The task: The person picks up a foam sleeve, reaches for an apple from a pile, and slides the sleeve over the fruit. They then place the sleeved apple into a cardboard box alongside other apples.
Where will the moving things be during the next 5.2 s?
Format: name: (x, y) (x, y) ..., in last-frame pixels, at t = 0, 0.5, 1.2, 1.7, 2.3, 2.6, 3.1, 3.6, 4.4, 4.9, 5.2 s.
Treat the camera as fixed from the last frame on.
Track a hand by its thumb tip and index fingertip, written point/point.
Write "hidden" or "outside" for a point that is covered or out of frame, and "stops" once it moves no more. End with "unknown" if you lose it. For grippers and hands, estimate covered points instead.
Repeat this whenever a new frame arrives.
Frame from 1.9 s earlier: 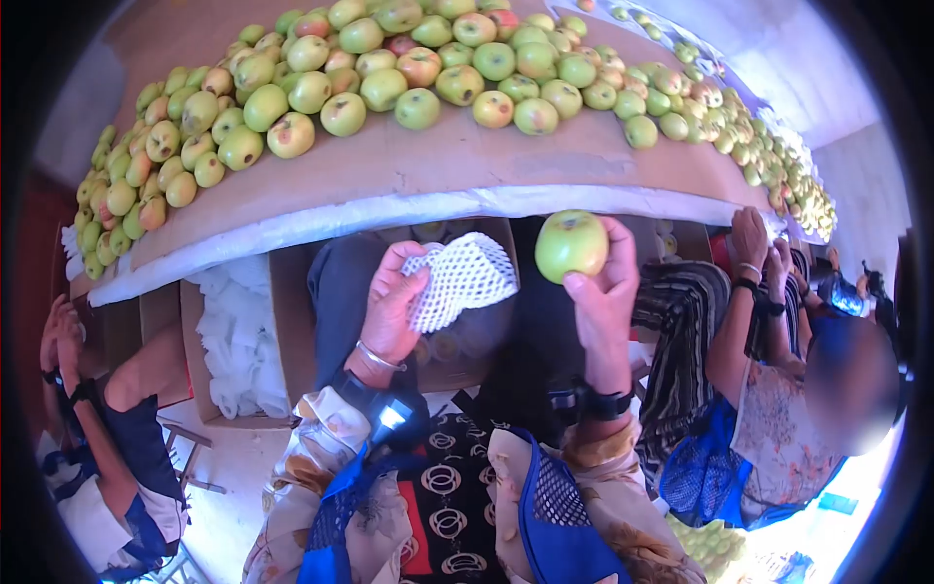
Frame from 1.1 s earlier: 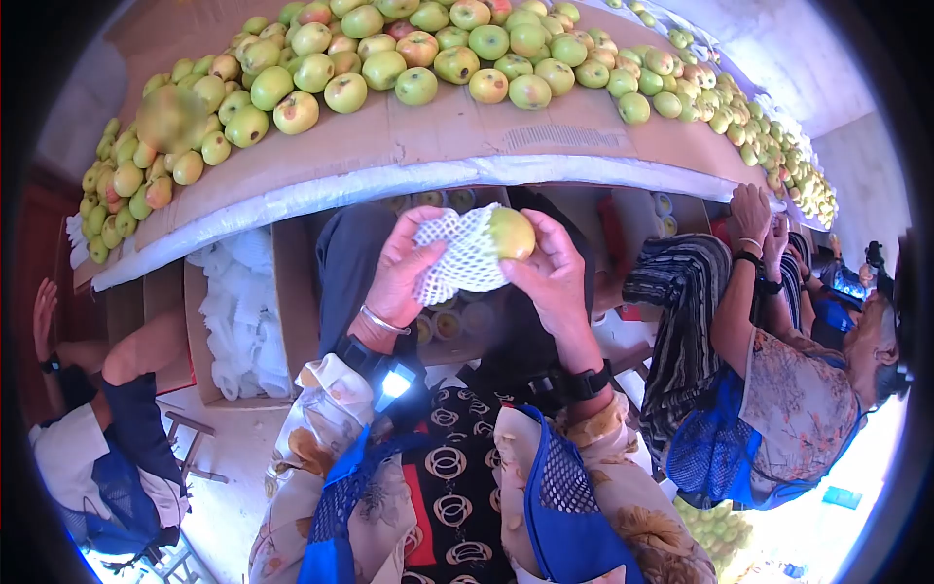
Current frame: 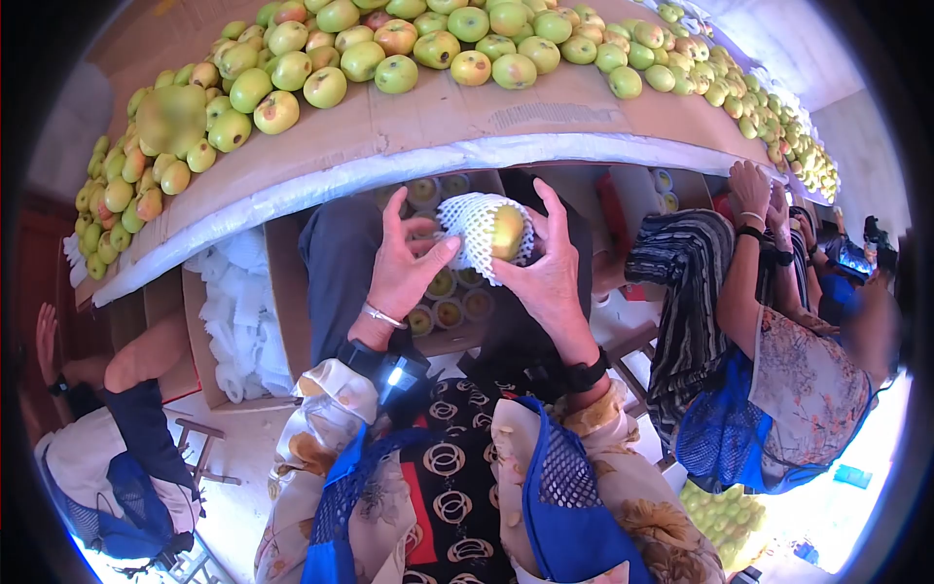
yellow-green apple: (496, 232) (480, 240) (485, 241) (473, 254) (462, 261) (453, 263) (426, 248) (426, 243) (446, 258) (415, 242) (417, 241)
white foam net sleeve: (476, 235) (472, 245) (472, 241) (460, 253) (455, 265) (450, 265) (422, 251) (425, 246) (445, 257) (413, 241) (414, 237)
left hand: (454, 246)/(411, 194) (453, 248)/(445, 238) (436, 228)/(409, 185) (413, 217)/(428, 203) (414, 219)/(431, 221) (416, 227)/(435, 219) (396, 225)/(426, 213) (394, 224)/(424, 210) (411, 226)/(439, 224) (389, 227)/(417, 213) (386, 228)/(415, 216)
right hand: (489, 261)/(535, 186) (471, 263)/(506, 194) (469, 257)/(502, 211) (454, 275)/(482, 222) (449, 280)/(468, 232) (454, 273)/(467, 231) (449, 239)/(451, 226) (452, 237)/(461, 215) (470, 284)/(471, 241) (490, 261)/(508, 177) (423, 307)/(449, 214)

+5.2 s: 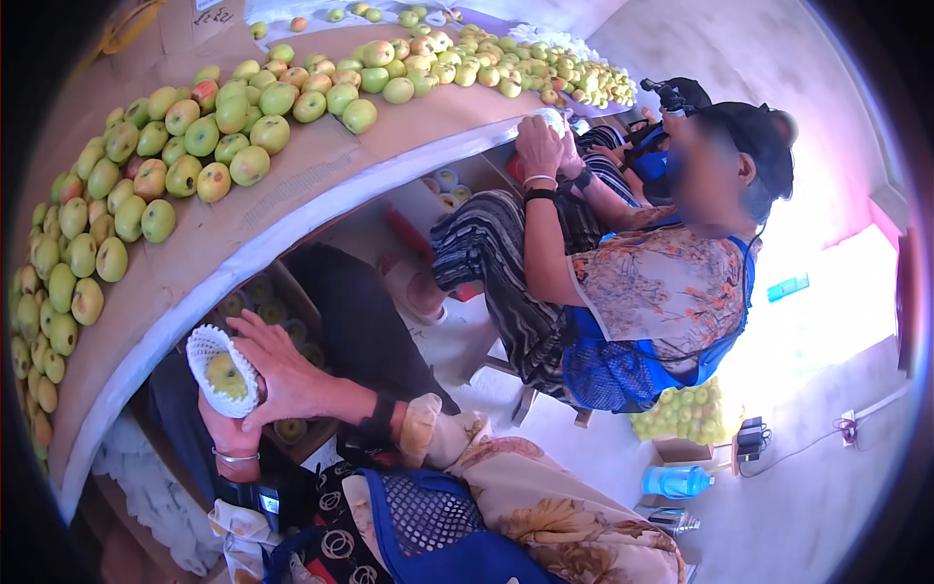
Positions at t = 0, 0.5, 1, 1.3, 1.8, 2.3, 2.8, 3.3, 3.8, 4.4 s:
yellow-green apple: (226, 374) (234, 374) (242, 370) (245, 368) (230, 373) (188, 392) (145, 348) (164, 270) (169, 248) (187, 238)
white foam net sleeve: (222, 372) (231, 370) (239, 366) (240, 362) (226, 367) (183, 389) (143, 341) (164, 274) (152, 231) (185, 238)
left hand: (203, 373)/(219, 349) (213, 366)/(232, 344) (217, 369)/(234, 355) (219, 371)/(234, 358) (211, 374)/(226, 361) (185, 389)/(194, 369) (138, 354)/(153, 328) (145, 249)/(171, 230) (134, 246)/(152, 227) (163, 240)/(175, 230)
right hand: (255, 430)/(231, 342) (257, 414)/(235, 349) (260, 417)/(240, 353) (245, 415)/(234, 342) (229, 415)/(220, 354) (204, 447)/(185, 387) (186, 370)/(168, 312) (203, 175)/(191, 171) (163, 201)/(155, 193) (199, 245)/(191, 217)

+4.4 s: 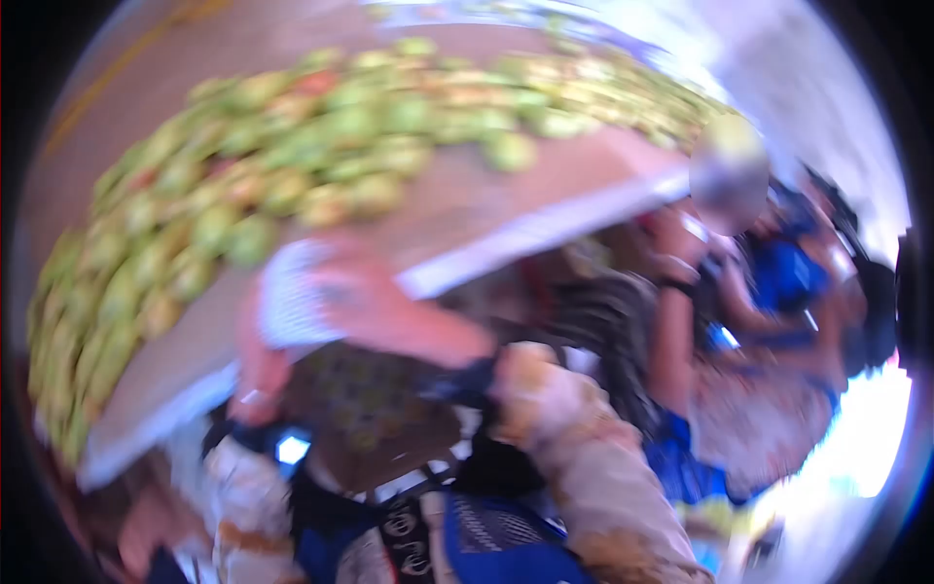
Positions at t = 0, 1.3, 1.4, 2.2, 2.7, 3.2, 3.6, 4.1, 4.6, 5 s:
yellow-green apple: (299, 295) (280, 303) (283, 306) (253, 307) (259, 298) (233, 294) (267, 298) (264, 305) (280, 312) (280, 314)
white foam net sleeve: (296, 295) (268, 303) (271, 305) (256, 317) (263, 307) (233, 306) (264, 305) (263, 305) (277, 313) (278, 315)
left hand: (266, 286)/(282, 271) (237, 283)/(265, 265) (238, 280)/(271, 266) (210, 296)/(246, 260) (224, 289)/(249, 277) (188, 300)/(210, 266) (225, 295)/(242, 265) (257, 295)/(253, 268) (287, 317)/(261, 273) (273, 311)/(269, 275)
right hand: (317, 316)/(308, 281) (295, 326)/(292, 275) (300, 332)/(297, 278) (305, 304)/(290, 279) (279, 323)/(268, 290) (276, 342)/(277, 309) (263, 347)/(271, 238) (267, 342)/(249, 247) (274, 282)/(265, 278) (277, 275)/(263, 276)

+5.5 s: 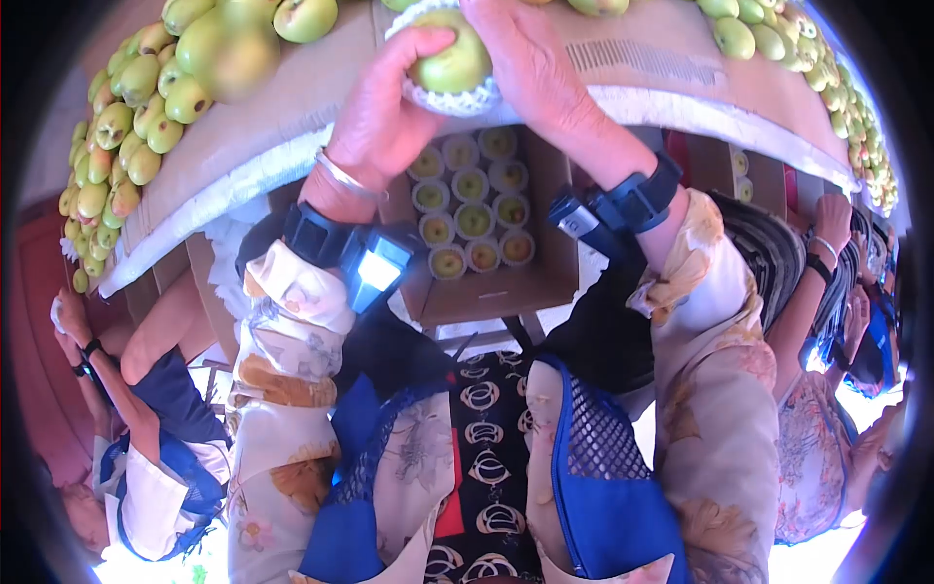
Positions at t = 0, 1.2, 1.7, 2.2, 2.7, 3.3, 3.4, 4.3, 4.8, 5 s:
yellow-green apple: (451, 55) (408, 207) (498, 146) hidden hidden (485, 141) stops
white foam net sleeve: (450, 61) (404, 208) (498, 148) hidden hidden (485, 142) stops
left hand: (432, 34)/(456, 19) (464, 137)/(470, 77) (225, 113)/(266, 75) (220, 127)/(243, 97) (231, 116)/(250, 89) (233, 101)/(252, 71) (215, 98)/(237, 72) (266, 342)/(256, 331) (255, 280)/(247, 270) (227, 298)/(213, 301)
right hand: outside/(432, 8) (541, 130)/(498, 112) (516, 134)/(516, 141) (505, 100)/(506, 105) (504, 98)/(504, 102) (492, 144)/(491, 142) (447, 228)/(447, 228) (434, 274)/(426, 248) (424, 254)/(419, 233) (418, 247)/(410, 227)

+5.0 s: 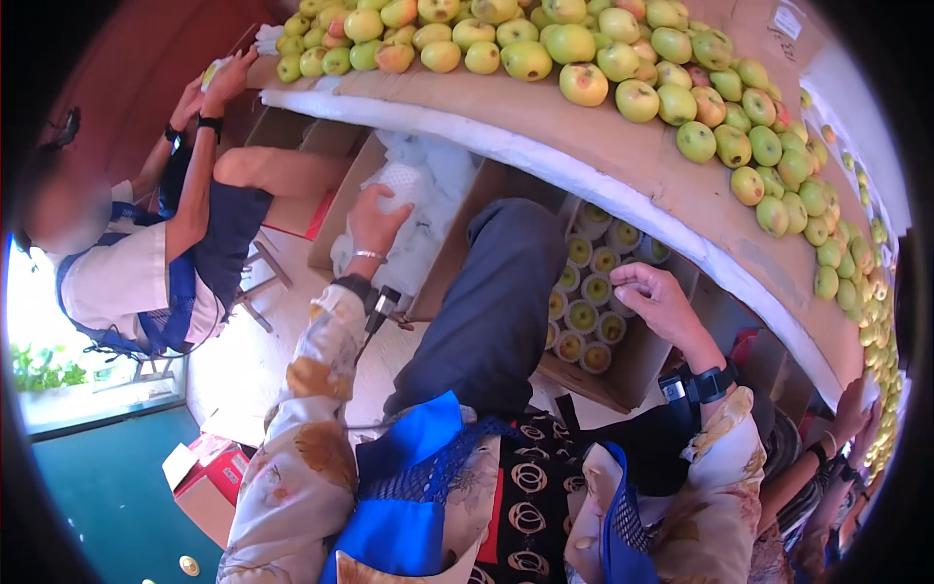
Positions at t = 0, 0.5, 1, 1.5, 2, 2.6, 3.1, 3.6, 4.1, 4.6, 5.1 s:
white foam net sleeve: (400, 187) (677, 217) (714, 208) (717, 210) (715, 201) (725, 191) (732, 197) (703, 196) (685, 162) (643, 127) (656, 129)
green apple with brown mark: hidden (719, 53) (719, 53) (719, 53) (719, 53) (719, 53) (719, 53) (719, 53) (719, 53) (711, 46) (766, 102)
left hand: (405, 207)/(390, 198) (682, 227)/(675, 187) (707, 188)/(713, 186) (712, 176)/(724, 183) (708, 177)/(716, 161) (708, 201)/(716, 170) (684, 162)/(692, 165) (669, 151)/(704, 169) (676, 130)/(684, 128) (629, 105)/(634, 101) (644, 105)/(653, 103)
right hand: (618, 291)/(614, 277) (708, 240)/(705, 207) (745, 212)/(729, 199) (747, 212)/(726, 200) (736, 209)/(720, 202) (743, 211)/(732, 202) (769, 208)/(757, 194) (730, 195)/(721, 175) (698, 178)/(702, 159) (702, 62)/(724, 32) (788, 106)/(766, 90)

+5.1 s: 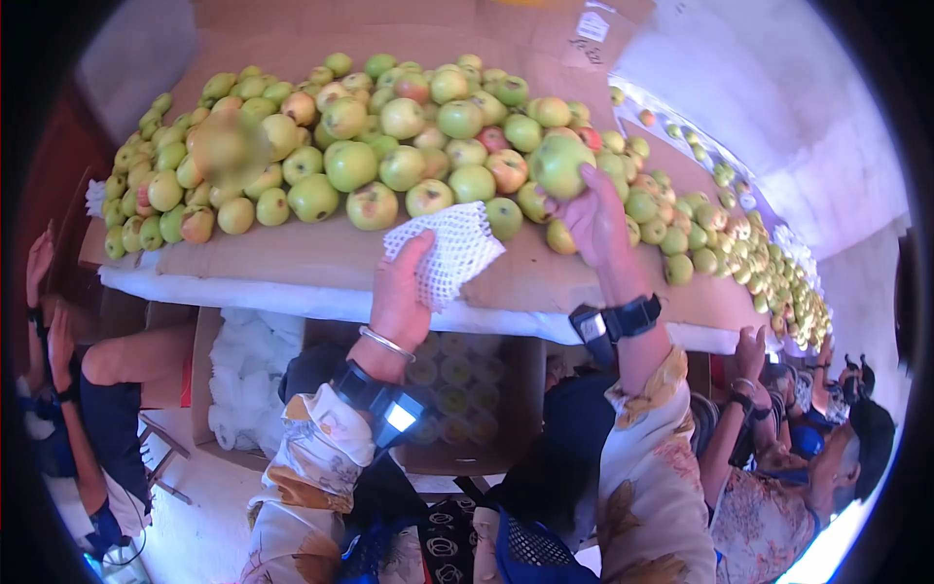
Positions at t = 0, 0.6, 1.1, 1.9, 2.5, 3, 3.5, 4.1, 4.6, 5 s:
white foam net sleeve: (445, 251) (517, 289) (495, 281) (521, 290) (511, 287) (511, 313) (521, 312) (536, 267) (532, 261) (536, 255)
green apple with brown mark: (562, 166) (654, 319) (589, 278) (571, 281) (541, 282) (536, 324) (535, 321) (551, 282) (549, 273) (550, 267)
left hand: (427, 234)/(438, 220) (498, 267)/(515, 253) (474, 262)/(484, 250) (517, 281)/(524, 261) (489, 252)/(511, 250) (494, 262)/(527, 270) (508, 287)/(516, 285) (543, 317)/(530, 272) (526, 299)/(528, 289) (486, 260)/(477, 236)
right hand: (588, 163)/(562, 151) (699, 313)/(643, 298) (597, 307)/(610, 254) (575, 312)/(589, 260) (547, 314)/(559, 259) (533, 355)/(556, 312) (526, 343)/(553, 308) (533, 308)/(569, 259) (528, 294)/(569, 249) (539, 292)/(572, 249)

